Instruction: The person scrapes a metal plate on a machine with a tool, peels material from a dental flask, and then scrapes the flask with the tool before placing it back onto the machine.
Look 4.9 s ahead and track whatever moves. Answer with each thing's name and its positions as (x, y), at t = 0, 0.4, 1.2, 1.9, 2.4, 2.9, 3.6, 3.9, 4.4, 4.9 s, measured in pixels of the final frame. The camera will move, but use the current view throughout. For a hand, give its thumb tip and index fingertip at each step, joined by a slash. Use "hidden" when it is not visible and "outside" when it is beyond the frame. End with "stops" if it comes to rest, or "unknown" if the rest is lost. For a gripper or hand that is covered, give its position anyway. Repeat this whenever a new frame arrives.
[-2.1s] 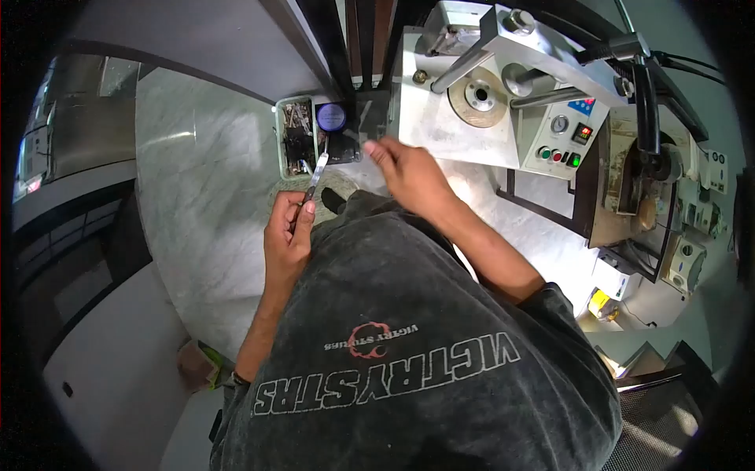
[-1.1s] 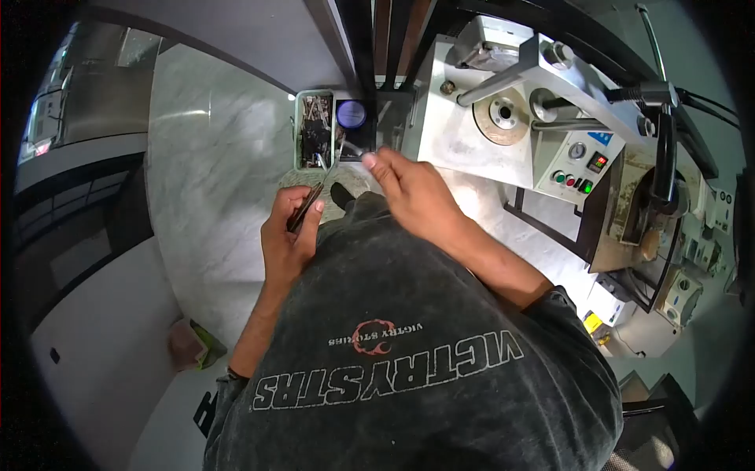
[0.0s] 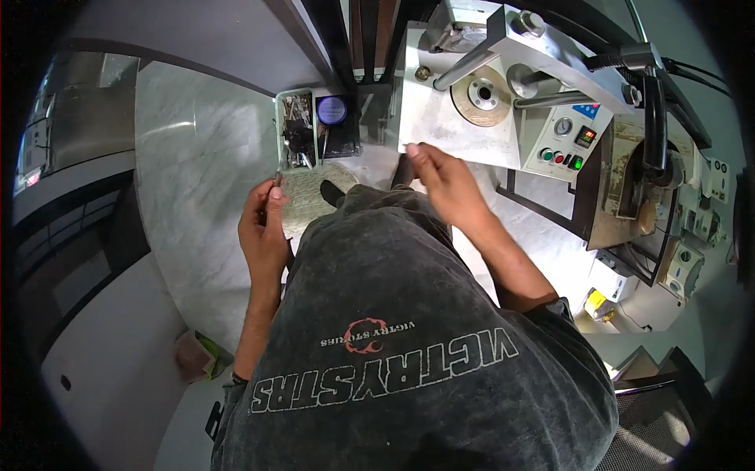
dark-handled metal spatula: (277, 194) (290, 208) (260, 227) (324, 202) (396, 181) (474, 153) (523, 139) hidden hidden hidden
thin flat metal tool: (402, 148) (415, 148) (351, 177) hidden hidden hidden hidden hidden hidden hidden
left hand: (277, 188)/(280, 178) (288, 182)/(293, 167) (256, 223)/(261, 217) (299, 185)/(308, 187) (366, 167)/(378, 167) (351, 183)/(349, 182) (318, 202)/(318, 201) (308, 229)/(308, 229) unknown
right hand: (412, 147)/(412, 163) (426, 159)/(412, 170) (342, 161)/(342, 164) (324, 227)/(312, 179) (402, 200)/(388, 161) (485, 147)/(476, 138) (527, 144)/(521, 132) (541, 119)/(542, 109) (503, 101)/(506, 94) (488, 107)/(488, 105)

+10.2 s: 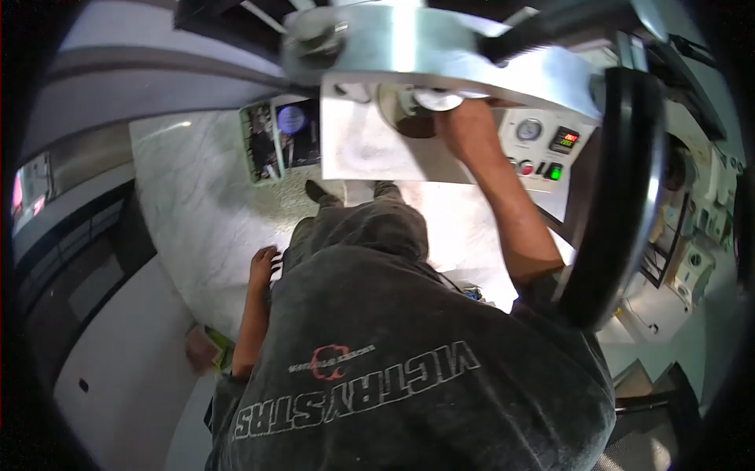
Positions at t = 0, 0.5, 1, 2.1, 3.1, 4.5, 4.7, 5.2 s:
dark-handled metal spatula: hidden hidden hidden hidden hidden hidden (488, 137) (327, 212)
black rag: (262, 148) (257, 148) (261, 142) (271, 230) (295, 267) (287, 269) (280, 266) (227, 215)
left hand: (271, 244)/(275, 243) (269, 153)/(258, 155) (269, 150)/(255, 138) (258, 218)/(271, 219) (291, 266)/(291, 260) (287, 270)/(290, 268) (280, 268)/(283, 263) (233, 201)/(243, 175)
right hand: (436, 103)/(430, 90) (435, 93)/(437, 81) (441, 97)/(435, 78) (447, 114)/(446, 98) (440, 110)/(440, 90) (460, 113)/(460, 113) (496, 135)/(484, 131) (375, 238)/(347, 203)

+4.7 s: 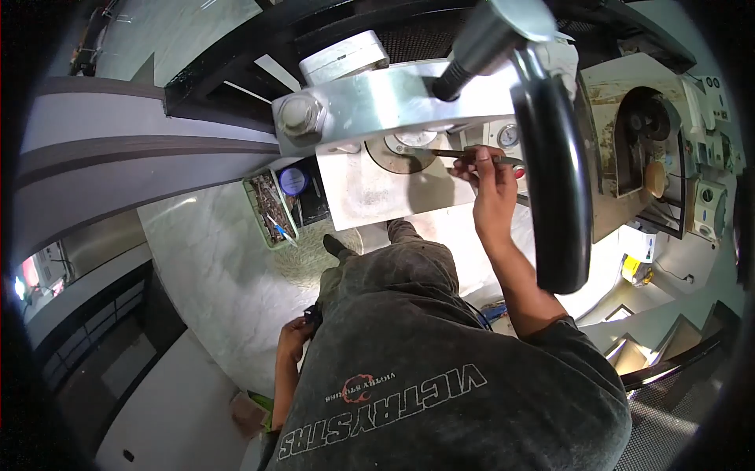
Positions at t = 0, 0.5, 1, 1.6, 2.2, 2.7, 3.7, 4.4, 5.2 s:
dark-handled metal spatula: (472, 155) (344, 260) (294, 294) (309, 289) (308, 290) (327, 291) (276, 259) (274, 262) (333, 233)
black rag: (313, 317) (271, 251) (240, 273) (241, 261) (244, 260) (179, 253) (254, 296) (260, 299) (228, 311)
left hand: (313, 321)/(314, 316) (258, 266)/(262, 242) (249, 302)/(240, 267) (246, 274)/(236, 256) (251, 268)/(242, 251) (185, 262)/(179, 254) (239, 305)/(229, 266) (241, 303)/(240, 292) (205, 325)/(208, 315)
right hand: (477, 151)/(466, 150) (390, 272)/(360, 248) (327, 303)/(304, 290) (342, 302)/(314, 289) (349, 304)/(312, 289) (351, 299)/(335, 286) (260, 278)/(263, 249) (250, 280)/(280, 265) (296, 247)/(295, 218)

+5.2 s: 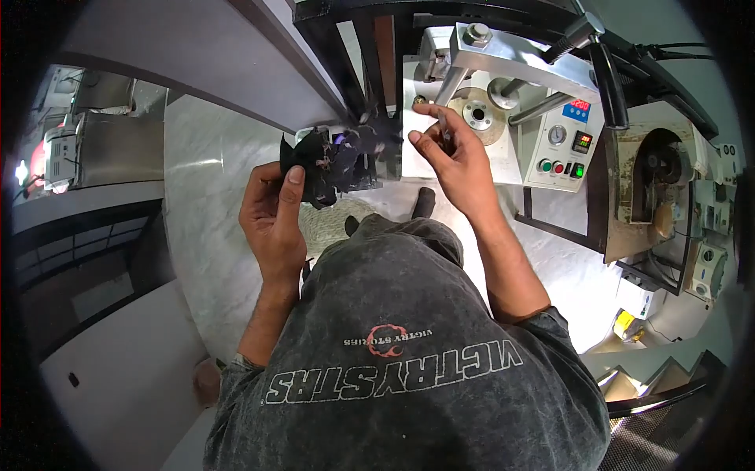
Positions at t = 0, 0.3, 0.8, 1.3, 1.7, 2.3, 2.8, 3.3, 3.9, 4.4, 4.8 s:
dark-handled metal spatula: (446, 132) (422, 184) (403, 180) (453, 181) (395, 174) (413, 152) (453, 142) (457, 139) (381, 181) (371, 181) (368, 181)
black rag: (327, 164) (333, 174) (313, 185) (259, 164) (281, 172) (399, 198) (374, 190) (368, 188) (355, 173) (345, 170) (309, 141)
left hand: (293, 171)/(298, 165) (305, 174)/(305, 174) (310, 174)/(307, 177) (226, 150)/(242, 148) (229, 155)/(254, 132) (355, 186)/(349, 161) (360, 178)/(355, 176) (349, 176)/(343, 175) (330, 152)/(329, 150) (332, 154)/(328, 152) (306, 145)/(301, 145)
right hand: (412, 133)/(415, 115) (376, 176)/(374, 156) (357, 196)/(341, 177) (418, 163)/(420, 154) (361, 182)/(351, 152) (368, 166)/(384, 182) (395, 146)/(395, 128) (406, 134)/(403, 119) (353, 175)/(359, 156) (351, 180)/(351, 157) (340, 181)/(343, 155)

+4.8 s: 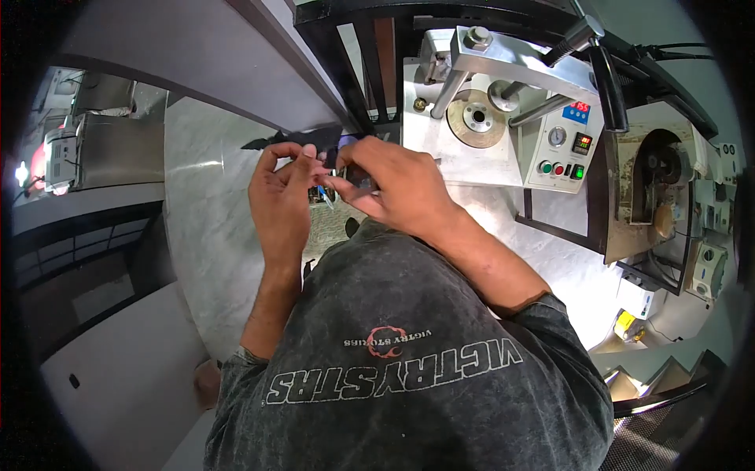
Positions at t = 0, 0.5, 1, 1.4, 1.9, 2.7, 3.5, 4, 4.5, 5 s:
dark-handled metal spatula: (370, 184) (388, 173) (405, 188) (401, 184) (394, 187) (428, 196) (405, 151) (390, 167) (398, 175) (426, 206)
black rag: (311, 144) (334, 155) (347, 192) (337, 180) (350, 172) (277, 121) (347, 148) (347, 160) (358, 183) (341, 146)
left hand: (308, 148)/(303, 148) (324, 165)/(321, 168) (342, 177)/(348, 189) (318, 164)/(323, 182) (331, 165)/(339, 179) (293, 136)/(290, 151) (309, 127)/(321, 133) (320, 137)/(335, 146) (337, 135)/(363, 147) (292, 132)/(309, 128)
right hand: (342, 184)/(346, 158) (355, 191)/(345, 165) (370, 211)/(356, 190) (357, 210)/(360, 177) (359, 213)/(356, 188) (407, 203)/(407, 188) (370, 153)/(377, 139) (353, 166)/(353, 137) (362, 167)/(361, 147) (382, 199)/(380, 183)

